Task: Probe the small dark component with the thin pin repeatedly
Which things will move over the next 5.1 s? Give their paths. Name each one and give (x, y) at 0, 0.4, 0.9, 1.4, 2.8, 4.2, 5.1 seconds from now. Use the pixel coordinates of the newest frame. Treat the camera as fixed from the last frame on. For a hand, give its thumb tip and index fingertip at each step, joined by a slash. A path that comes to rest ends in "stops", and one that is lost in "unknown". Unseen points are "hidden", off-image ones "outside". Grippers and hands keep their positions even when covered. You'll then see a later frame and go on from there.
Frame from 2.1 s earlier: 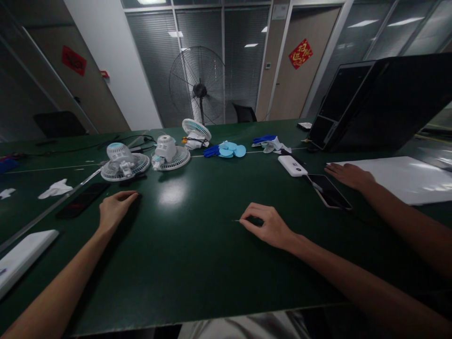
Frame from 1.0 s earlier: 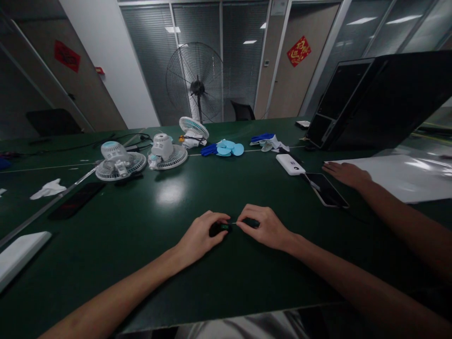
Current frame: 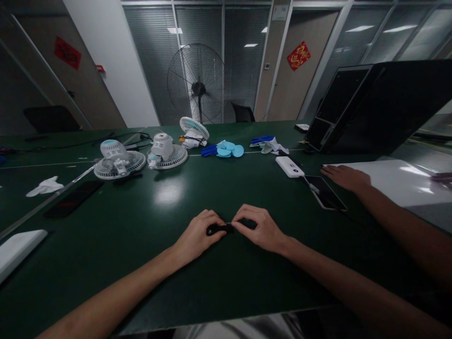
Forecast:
small dark component: (225, 228) (208, 230) (137, 197) (137, 199) (137, 197) (226, 226) (228, 232)
thin metal pin: (230, 223) (238, 219) (237, 218) (239, 218) (237, 220) (236, 226) (237, 219)
left hand: (226, 233)/(228, 229) (202, 229)/(208, 226) (137, 203)/(135, 196) (131, 206)/(128, 206) (138, 197)/(134, 194) (227, 232)/(231, 227) (229, 239)/(234, 231)
right hand: (235, 225)/(233, 225) (243, 221)/(242, 220) (242, 221)/(240, 220) (244, 222)/(242, 221) (243, 223)/(241, 221) (241, 228)/(240, 227) (242, 220)/(241, 221)

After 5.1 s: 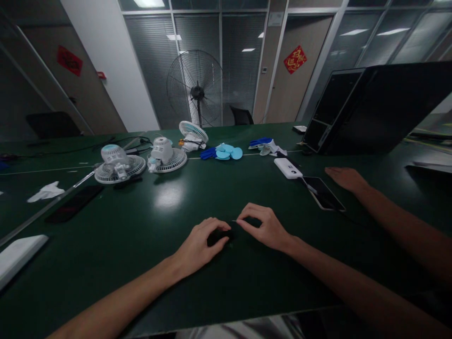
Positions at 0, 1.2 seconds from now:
small dark component: (225, 234) (133, 203)
left hand: (226, 241)/(231, 233) (128, 202)/(128, 198)

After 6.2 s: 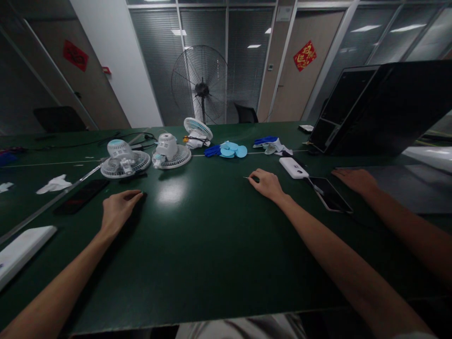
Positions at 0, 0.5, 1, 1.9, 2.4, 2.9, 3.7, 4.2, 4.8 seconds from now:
small dark component: (143, 195) (144, 196) (154, 199) (230, 229) (230, 230) (231, 232) (173, 196) (153, 192) (153, 193)
thin metal pin: hidden hidden hidden (244, 230) (240, 231) (237, 223) (251, 215) stops
left hand: (143, 195)/(141, 193) (144, 196)/(142, 196) (154, 197)/(151, 197) (231, 235)/(236, 220) (230, 236)/(235, 219) (230, 237)/(236, 220) (172, 201)/(174, 194) (149, 198)/(145, 193) (148, 198)/(145, 197)

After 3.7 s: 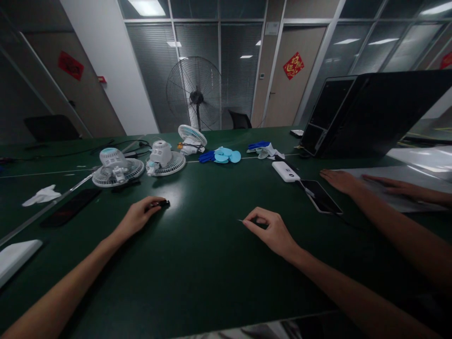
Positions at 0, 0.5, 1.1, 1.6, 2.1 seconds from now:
small dark component: (165, 203) (145, 201) stops
left hand: (164, 208)/(167, 202) (140, 207)/(137, 202) (140, 206)/(137, 205) (148, 200)/(146, 197) (146, 199)/(144, 198)

